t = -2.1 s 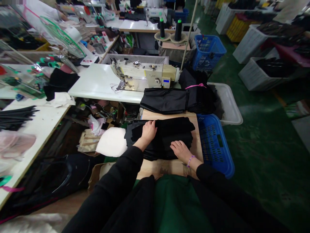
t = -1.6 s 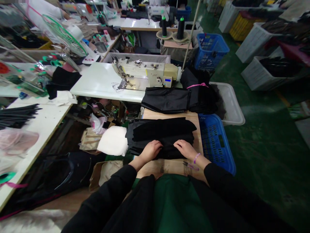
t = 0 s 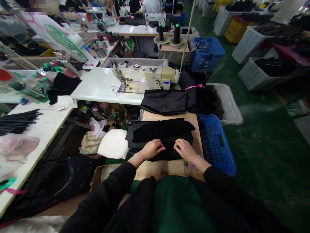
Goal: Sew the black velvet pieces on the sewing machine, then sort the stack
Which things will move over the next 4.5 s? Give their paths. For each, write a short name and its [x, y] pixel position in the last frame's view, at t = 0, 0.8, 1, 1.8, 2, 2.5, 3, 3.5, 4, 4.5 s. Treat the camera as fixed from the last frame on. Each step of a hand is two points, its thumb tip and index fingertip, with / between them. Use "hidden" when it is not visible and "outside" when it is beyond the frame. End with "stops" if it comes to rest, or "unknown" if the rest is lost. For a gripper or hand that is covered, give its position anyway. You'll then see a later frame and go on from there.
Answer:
left hand: [164, 148]/[164, 149] [165, 150]/[164, 149] [162, 146]/[164, 148] [161, 137]/[163, 129] [162, 147]/[164, 144] [158, 143]/[161, 142] [162, 151]/[163, 149] [162, 145]/[162, 148] [160, 148]/[163, 151] [160, 146]/[162, 149]
right hand: [176, 146]/[175, 149] [175, 145]/[175, 147] [175, 145]/[174, 146] [172, 145]/[170, 145] [173, 146]/[170, 145] [171, 148]/[171, 151] [172, 148]/[172, 151] [169, 146]/[167, 148] [169, 146]/[168, 149] [165, 147]/[165, 149]

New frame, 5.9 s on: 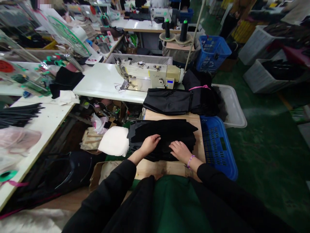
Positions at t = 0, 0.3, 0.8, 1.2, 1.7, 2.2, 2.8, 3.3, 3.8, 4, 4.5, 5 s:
left hand: [160, 138]/[161, 138] [159, 139]/[161, 137] [157, 144]/[163, 146] [157, 144]/[164, 145] [164, 150]/[165, 147] [160, 136]/[166, 130] [164, 145]/[167, 144] [163, 153]/[164, 153] [162, 150]/[163, 152] [161, 149]/[163, 152] [161, 146]/[162, 148] [159, 141]/[161, 141]
right hand: [170, 151]/[170, 149] [173, 151]/[170, 151] [170, 152]/[172, 151] [171, 151]/[170, 152] [171, 147]/[170, 148] [176, 138]/[173, 136] [173, 151]/[171, 151] [173, 150]/[172, 152] [168, 151]/[168, 151] [168, 149]/[167, 150] [167, 151]/[165, 152] [170, 150]/[167, 150]

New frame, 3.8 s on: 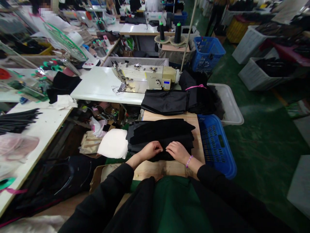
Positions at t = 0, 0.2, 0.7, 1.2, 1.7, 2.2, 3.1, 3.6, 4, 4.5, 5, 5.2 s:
left hand: [161, 149]/[162, 152] [160, 149]/[162, 152] [160, 146]/[161, 148] [158, 141]/[159, 141] [160, 144]/[166, 141] [157, 127]/[158, 122] [162, 152]/[163, 153] [162, 150]/[162, 151] [159, 140]/[160, 141] [162, 152]/[162, 151] [161, 149]/[161, 150] [160, 148]/[162, 150]
right hand: [167, 150]/[167, 150] [167, 149]/[166, 150] [166, 150]/[164, 152] [169, 149]/[166, 150] [171, 144]/[167, 135] [170, 150]/[169, 150] [171, 150]/[171, 151] [168, 151]/[165, 152] [170, 154]/[167, 156] [170, 152]/[168, 153] [169, 149]/[167, 149] [168, 147]/[167, 149]

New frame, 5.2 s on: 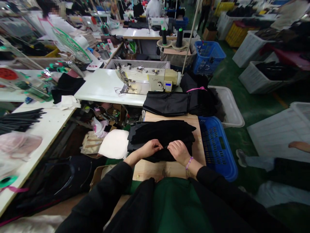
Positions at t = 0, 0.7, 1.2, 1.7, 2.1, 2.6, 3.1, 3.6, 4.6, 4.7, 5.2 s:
left hand: [161, 148]/[163, 150] [158, 135]/[162, 133] [164, 146]/[165, 142] [159, 140]/[160, 141] [161, 143]/[161, 143] [159, 135]/[160, 135] [162, 143]/[164, 140] [157, 138]/[158, 138] [160, 143]/[161, 142] [162, 147]/[162, 144] [157, 132]/[158, 131]
right hand: [169, 147]/[168, 150] [170, 152]/[167, 154] [170, 145]/[168, 145] [168, 150]/[166, 151] [167, 149]/[167, 150] [173, 149]/[171, 149] [170, 149]/[169, 151] [170, 154]/[169, 155] [170, 156]/[167, 157] [170, 151]/[167, 151] [165, 134]/[165, 132]

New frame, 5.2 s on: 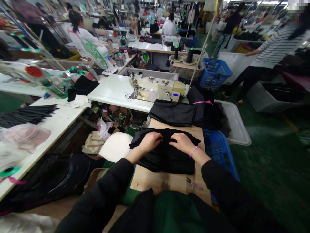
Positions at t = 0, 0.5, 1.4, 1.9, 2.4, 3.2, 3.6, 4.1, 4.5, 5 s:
stack of black velvet pieces: [165, 142] [164, 144] [161, 147] [168, 117] [172, 109] [174, 111] stops
stack of black velvet pieces: hidden hidden hidden [169, 154] [169, 154] [166, 151] [166, 151] [166, 152] [167, 149] [167, 146]
left hand: [161, 140]/[162, 139] [159, 131]/[153, 133] [166, 171]/[171, 166] [161, 118]/[164, 116] [158, 115]/[160, 116] [156, 146]/[159, 139] [155, 145]/[160, 140] [158, 157]/[155, 156] [160, 149]/[158, 147] [164, 142]/[161, 142]
right hand: [169, 143]/[170, 140] [169, 136]/[169, 136] [176, 144]/[168, 143] [182, 117]/[173, 115] [174, 122]/[171, 116] [178, 151]/[176, 142] [172, 160]/[164, 151] [176, 150]/[170, 140] [179, 140]/[173, 135] [180, 136]/[173, 134]

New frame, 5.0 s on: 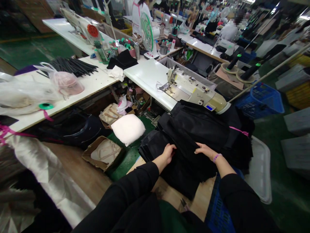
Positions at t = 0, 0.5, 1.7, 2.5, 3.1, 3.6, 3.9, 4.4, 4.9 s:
left hand: [176, 149]/[173, 146] [188, 148]/[185, 142] unknown
right hand: [196, 152]/[189, 145] [188, 158]/[189, 143] [177, 176]/[174, 164] [184, 169]/[180, 168] [182, 170]/[179, 170] [184, 169]/[181, 167] [183, 172]/[180, 172] [182, 172]/[178, 171] [181, 170]/[179, 171]

